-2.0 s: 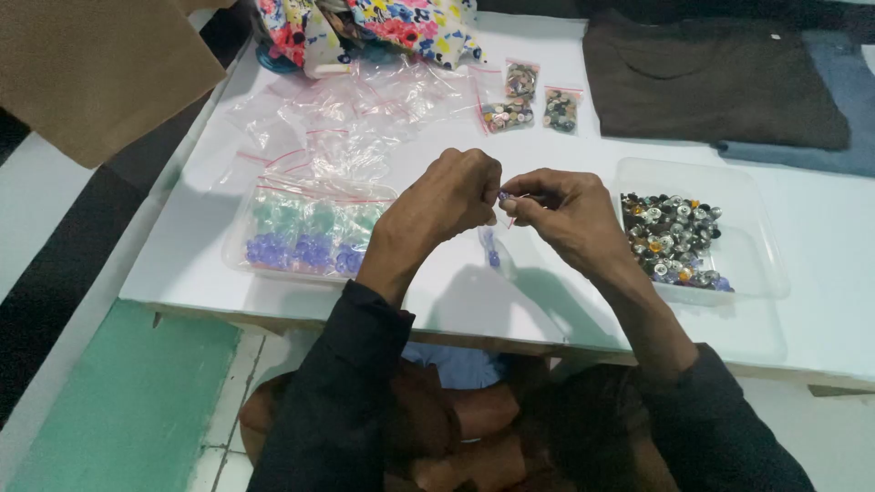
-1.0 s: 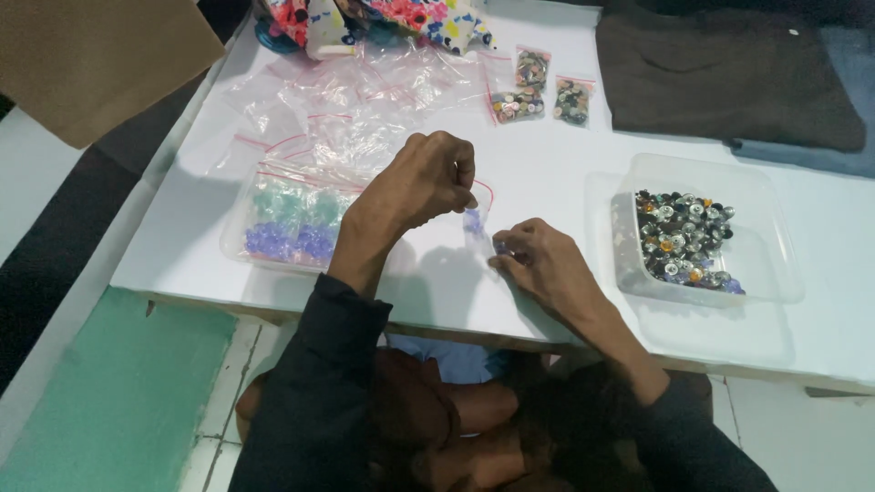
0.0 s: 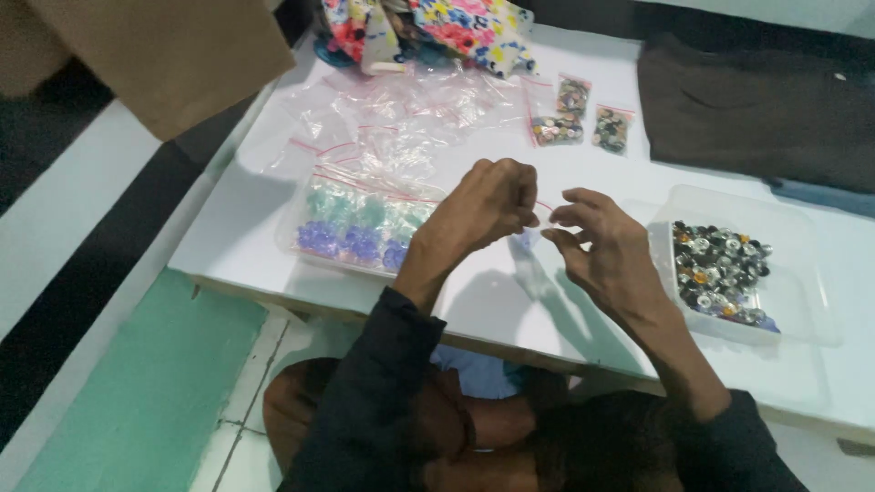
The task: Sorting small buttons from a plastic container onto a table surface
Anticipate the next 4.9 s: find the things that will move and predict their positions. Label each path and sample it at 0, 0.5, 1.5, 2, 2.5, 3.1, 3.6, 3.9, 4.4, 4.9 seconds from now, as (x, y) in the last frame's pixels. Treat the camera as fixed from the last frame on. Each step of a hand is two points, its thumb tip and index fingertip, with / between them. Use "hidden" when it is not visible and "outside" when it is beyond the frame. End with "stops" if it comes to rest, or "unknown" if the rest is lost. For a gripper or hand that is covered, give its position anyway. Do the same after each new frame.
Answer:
small zip bag of purple buttons: (528, 232) (550, 240) (400, 224) (373, 220) (374, 228) (361, 226) stops
left hand: (530, 229)/(527, 216) (573, 221)/(544, 207) (389, 177)/(382, 147) (377, 235)/(369, 214) (371, 239)/(371, 222) (374, 242)/(362, 200) (704, 276)/(721, 260) (679, 290)/(691, 286) (693, 275)/(694, 276) (722, 252)/(735, 239)
right hand: (556, 229)/(557, 216) (592, 237)/(578, 198) (416, 174)/(418, 155) (379, 186)/(365, 166) (371, 210)/(363, 183) (387, 199)/(393, 155) (722, 240)/(710, 232) (760, 304)/(750, 298) (774, 282)/(751, 274) (739, 316)/(725, 312)

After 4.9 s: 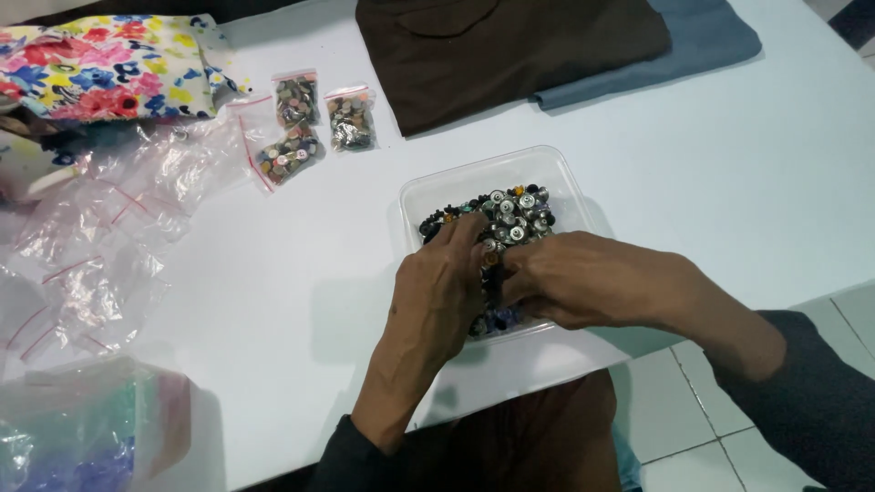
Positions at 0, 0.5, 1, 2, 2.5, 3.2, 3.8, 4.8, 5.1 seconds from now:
left hand: (476, 250)/(487, 224) (480, 269)/(487, 247) (480, 289)/(496, 261) (485, 278)/(504, 263) (511, 277)/(505, 248) (487, 267)/(510, 259) (492, 279)/(505, 261) (492, 280)/(503, 257) (507, 265)/(511, 239)
right hand: (525, 312)/(517, 306) (535, 279)/(527, 274) (537, 301)/(544, 290) (565, 262)/(552, 248) (522, 249)/(524, 260) (540, 254)/(539, 253) (561, 252)/(563, 262) (566, 249)/(561, 256) (518, 259)/(505, 254)

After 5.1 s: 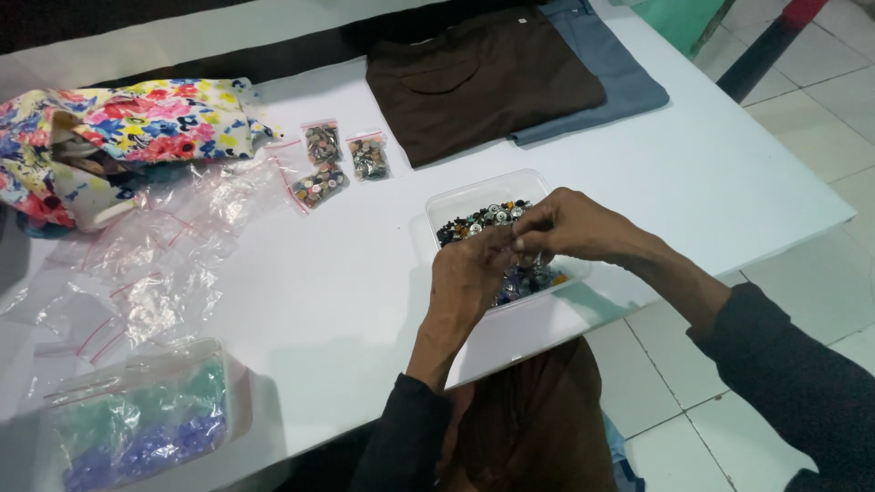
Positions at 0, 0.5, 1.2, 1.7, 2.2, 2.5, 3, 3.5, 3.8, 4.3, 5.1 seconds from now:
three purple buttons: hidden hidden hidden hidden hidden hidden (505, 247) (479, 237) (399, 284) (361, 311) (362, 305)
left hand: (507, 255)/(509, 235) (511, 248)/(514, 237) (500, 254)/(503, 243) (498, 256)/(500, 248) (498, 258)/(501, 245) (498, 258)/(501, 246) (504, 256)/(504, 246) (471, 245)/(470, 246) (390, 291)/(385, 292) (352, 321)/(352, 311) (350, 319)/(351, 308)
right hand: (517, 246)/(506, 245) (514, 234)/(503, 246) (545, 260)/(541, 250) (538, 252)/(540, 256) (528, 242)/(531, 244) (533, 242)/(523, 245) (524, 244)/(508, 242) (487, 245)/(469, 235) (400, 291)/(380, 282) (359, 319)/(356, 310) (359, 318)/(353, 300)

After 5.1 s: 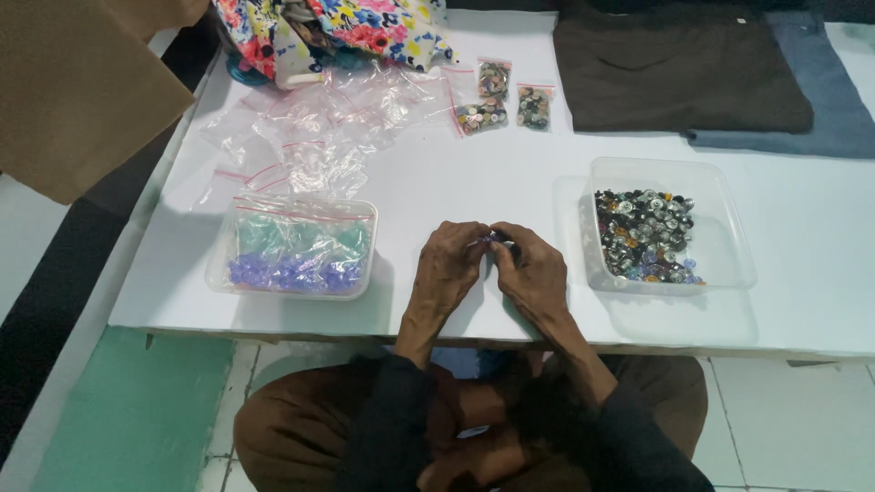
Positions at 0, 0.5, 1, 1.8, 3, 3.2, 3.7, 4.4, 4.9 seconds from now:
left hand: (483, 244)/(489, 235) (489, 245)/(490, 230) (603, 232)/(607, 226) (632, 221)/(607, 221) (622, 216)/(606, 215) (621, 218)/(605, 217) (624, 256)/(621, 260) (613, 277)/(617, 261) (614, 285)/(621, 273)
right hand: (495, 246)/(496, 227) (495, 240)/(497, 224) (607, 249)/(601, 221) (673, 260)/(664, 262) (643, 250)/(637, 261) (639, 259)/(638, 277) (650, 282)/(642, 266) (662, 282)/(648, 276) (652, 279)/(644, 265)

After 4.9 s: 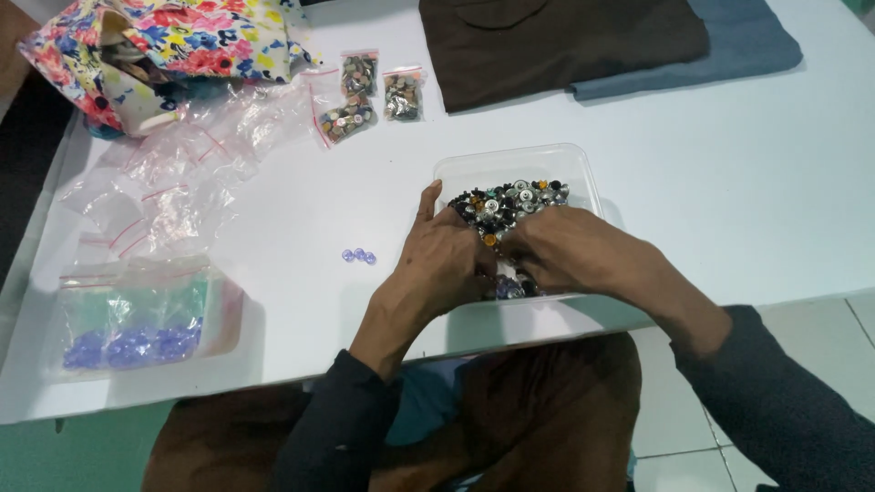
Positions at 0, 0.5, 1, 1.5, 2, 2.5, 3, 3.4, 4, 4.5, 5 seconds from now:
left hand: (486, 282)/(494, 267) (487, 256)/(490, 254) (479, 240)/(494, 222) (477, 259)/(504, 236) (491, 263)/(494, 268) (481, 261)/(497, 250) (484, 252)/(500, 245) (484, 255)/(495, 222) (496, 248)/(511, 234) (491, 247)/(509, 235) (506, 248)/(512, 225)
right hand: (511, 273)/(510, 256) (527, 251)/(503, 236) (533, 268)/(514, 257) (535, 267)/(539, 255) (535, 245)/(523, 236) (531, 269)/(526, 261) (548, 251)/(531, 240) (548, 241)/(539, 231) (527, 237)/(528, 225) (569, 252)/(554, 243) (525, 243)/(518, 236)

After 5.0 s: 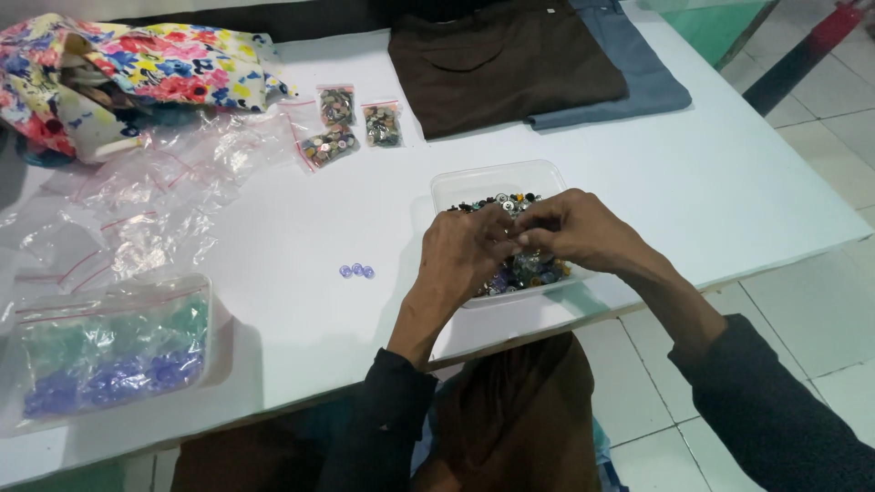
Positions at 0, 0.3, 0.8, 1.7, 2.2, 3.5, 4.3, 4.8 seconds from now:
small bunch of purple buttons: (514, 232) (517, 238) (517, 230) (521, 213) hidden (512, 214) (344, 292) (341, 292)
left hand: (505, 247)/(509, 227) (505, 246)/(510, 237) (503, 241)/(510, 225) (494, 234)/(505, 212) (498, 262)/(500, 261) (509, 222)/(514, 205) (333, 292)/(328, 278) (331, 293)/(335, 266)
right hand: (522, 241)/(513, 237) (523, 233)/(512, 229) (526, 229)/(512, 225) (532, 217)/(519, 210) (530, 206)/(521, 205) (525, 218)/(515, 199) (362, 301)/(354, 288) (343, 298)/(341, 272)

